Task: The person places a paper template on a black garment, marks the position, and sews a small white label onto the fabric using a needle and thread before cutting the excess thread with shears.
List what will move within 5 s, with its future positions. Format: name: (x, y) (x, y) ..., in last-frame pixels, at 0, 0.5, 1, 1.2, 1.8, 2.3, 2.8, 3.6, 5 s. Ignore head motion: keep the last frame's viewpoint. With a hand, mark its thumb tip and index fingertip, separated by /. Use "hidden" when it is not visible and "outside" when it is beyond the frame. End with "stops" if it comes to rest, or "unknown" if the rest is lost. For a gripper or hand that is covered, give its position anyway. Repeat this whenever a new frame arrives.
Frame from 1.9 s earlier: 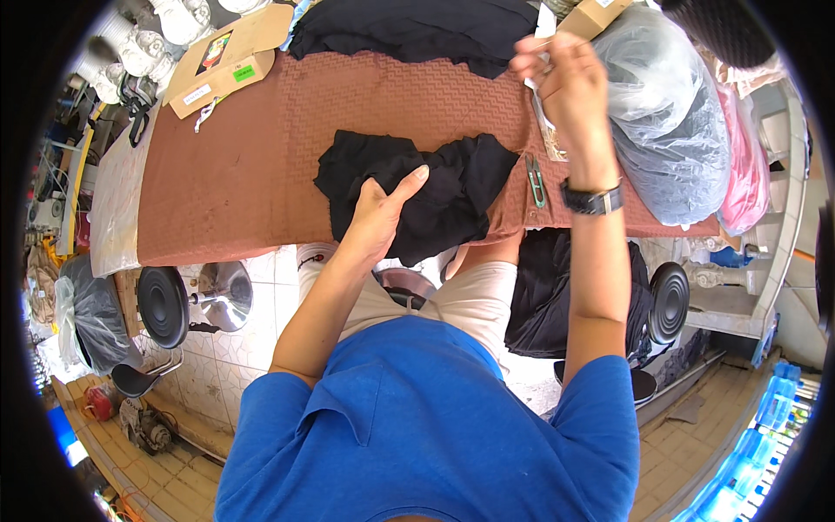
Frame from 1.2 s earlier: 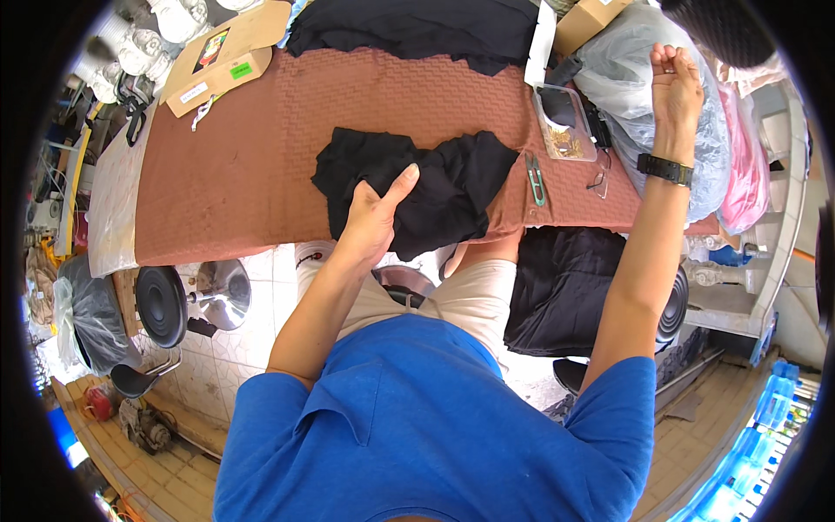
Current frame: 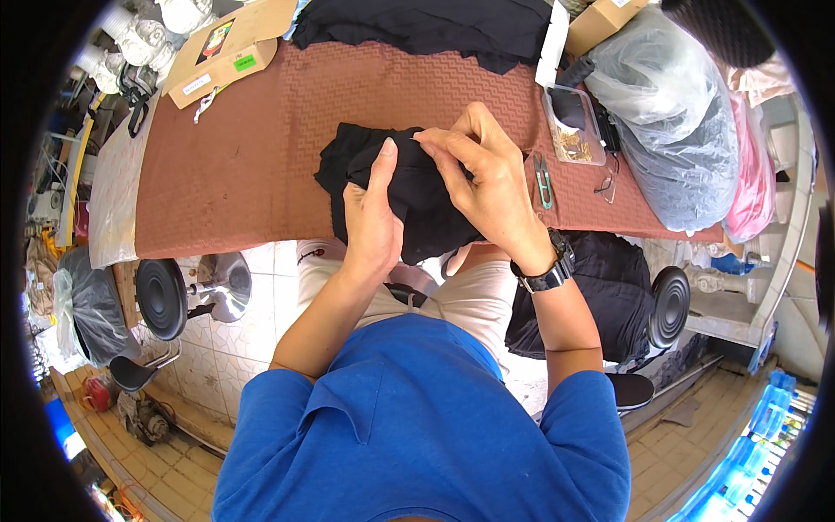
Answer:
black garment: (417, 189) (417, 189) (418, 190) (418, 190) (421, 191) (419, 192) (418, 190) (412, 187) (419, 157)
left hand: (385, 146)/(405, 136) (399, 145)/(410, 147) (389, 146)/(401, 148) (390, 147)/(403, 148) (416, 156)/(419, 145) (416, 147)/(419, 138) (409, 144)/(414, 140) (375, 158)/(389, 161) (359, 124)/(375, 122)
right hand: (435, 149)/(425, 132) (438, 151)/(433, 137) (432, 157)/(427, 144) (432, 157)/(428, 142) (435, 149)/(432, 131) (417, 137)/(434, 126) (417, 132)/(426, 124) (438, 149)/(426, 138) (467, 78)/(465, 61)

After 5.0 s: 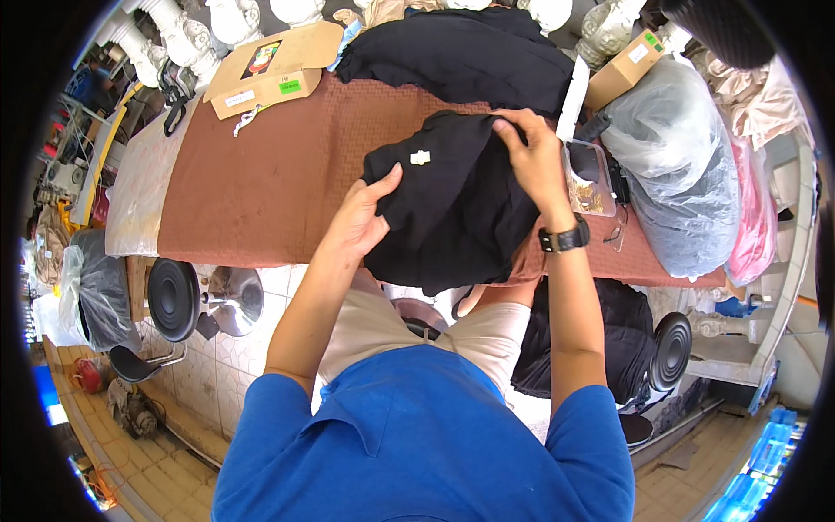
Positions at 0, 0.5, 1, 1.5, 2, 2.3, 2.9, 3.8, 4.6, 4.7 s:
black garment: (450, 202) (438, 225) (447, 223) (448, 223) (450, 224) (448, 216) (441, 227) stops
sewing needle with thread: hidden (434, 181) (475, 260) (550, 428) (458, 490) (421, 276) (449, 204) stops
small white label: (420, 158) (435, 185) (441, 196) (449, 192) stops
left hand: (402, 166)/(412, 165) (423, 190)/(429, 192) (433, 199)/(436, 203) (443, 193)/(451, 196) (450, 190)/(448, 195) (432, 191)/(432, 189) (436, 194)/(443, 193) stops
right hand: (498, 133)/(497, 116) (444, 191)/(446, 175) (617, 309)/(614, 307) (583, 452)/(579, 436) (471, 487)/(464, 484) (426, 261)/(423, 256) (451, 216)/(453, 206) stops

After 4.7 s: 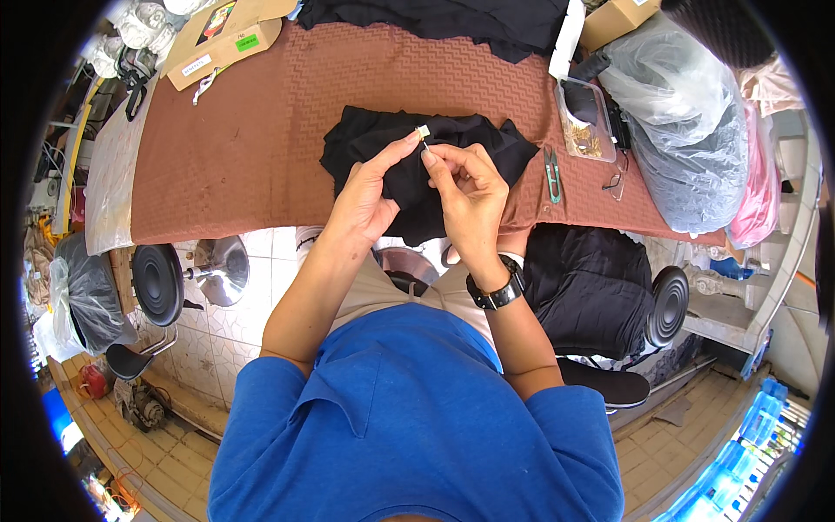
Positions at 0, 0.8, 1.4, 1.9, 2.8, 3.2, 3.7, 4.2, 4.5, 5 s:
sewing needle with thread: (425, 146) (425, 144) (419, 130) (561, 84) (419, 136) (420, 135) (419, 135) (422, 139) (417, 124) (766, 386)
small white label: (423, 130) (424, 132) (420, 134) (413, 127) (415, 119) (418, 120) (419, 123) (418, 125) (421, 128) (406, 120)
right hand: (428, 158)/(430, 149) (427, 157)/(429, 150) (432, 142)/(434, 124) (654, 104)/(656, 90) (423, 151)/(425, 141) (424, 150)/(426, 140) (423, 146)/(422, 141) (432, 135)/(439, 120) (432, 122)/(434, 117) (716, 340)/(737, 330)

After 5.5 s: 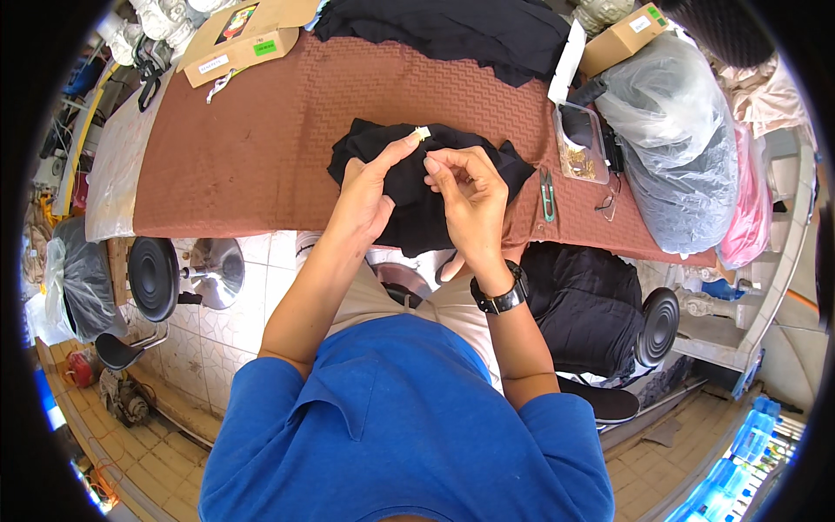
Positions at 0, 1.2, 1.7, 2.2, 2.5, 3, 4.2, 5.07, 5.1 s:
sewing needle with thread: (427, 153) (428, 147) (429, 152) (435, 134) (665, 178) (438, 142) (441, 170) (432, 141) (433, 140)
left hand: (410, 137)/(419, 140) (419, 140)/(422, 149) (418, 143)/(419, 155) (422, 143)/(417, 157) (413, 139)/(407, 146) (416, 130)/(413, 141) (409, 124)/(406, 126) (420, 136)/(416, 134) (421, 136)/(417, 134)
right hand: (432, 162)/(431, 157) (428, 159)/(432, 151) (432, 158)/(441, 145) (449, 128)/(451, 125) (725, 188)/(715, 161) (454, 154)/(452, 147) (452, 186)/(449, 178) (443, 153)/(442, 143) (443, 153)/(441, 143)

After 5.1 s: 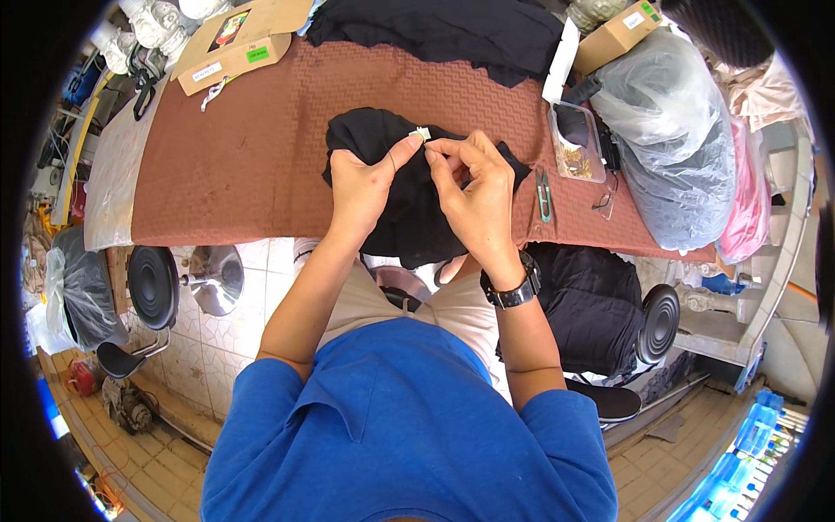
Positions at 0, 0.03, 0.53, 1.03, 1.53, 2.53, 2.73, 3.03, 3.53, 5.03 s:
black garment: (411, 188) (412, 187) (411, 186) (425, 191) (414, 176) (420, 190) (420, 190) (411, 194) (369, 152) (424, 189)
sewing needle with thread: (425, 145) (426, 144) (416, 146) (415, 175) (427, 120) (407, 173) (406, 165) (407, 165) (349, 236) (232, 403)
small white label: (421, 133) (422, 134) (420, 139) (428, 166) hidden hidden hidden hidden hidden hidden
left hand: (413, 140)/(409, 138) (414, 140)/(410, 139) (411, 139)/(404, 140) (417, 153)/(421, 117) (355, 117)/(331, 129) (390, 167)/(402, 160) (391, 163)/(402, 157) (396, 168)/(403, 167) (419, 179)/(416, 168) (435, 208)/(439, 205)
right hand: (437, 157)/(435, 147) (436, 157)/(435, 147) (424, 153)/(441, 142) (437, 111)/(436, 82) (444, 109)/(444, 105) (442, 196)/(446, 193) (444, 183)/(462, 168) (421, 172)/(425, 163) (376, 229)/(380, 202) (254, 413)/(264, 390)

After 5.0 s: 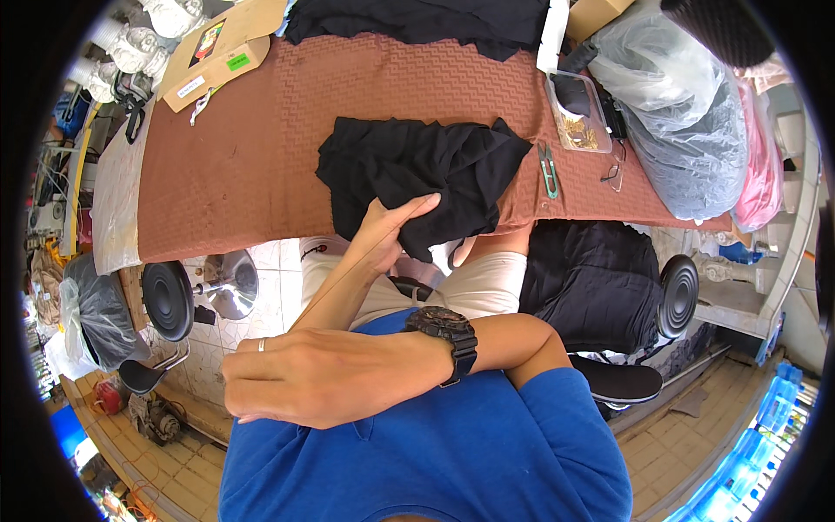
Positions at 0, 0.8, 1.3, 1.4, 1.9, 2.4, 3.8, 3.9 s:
sewing needle with thread: (235, 415) (238, 440) (237, 434) (240, 435) (257, 438) (288, 437) (410, 149) (410, 149)
left hand: (433, 195)/(437, 191) (438, 199)/(437, 191) (444, 194)/(437, 199) (444, 191)/(437, 197) (413, 171)/(435, 161) (412, 141)/(420, 135) (394, 140)/(396, 152) (395, 139)/(396, 152)
right hand: (256, 423)/(264, 400) (259, 447)/(267, 423) (256, 440)/(263, 415) (258, 443)/(266, 419) (268, 441)/(275, 421) (302, 421)/(301, 412) (409, 167)/(410, 153) (409, 167)/(409, 154)

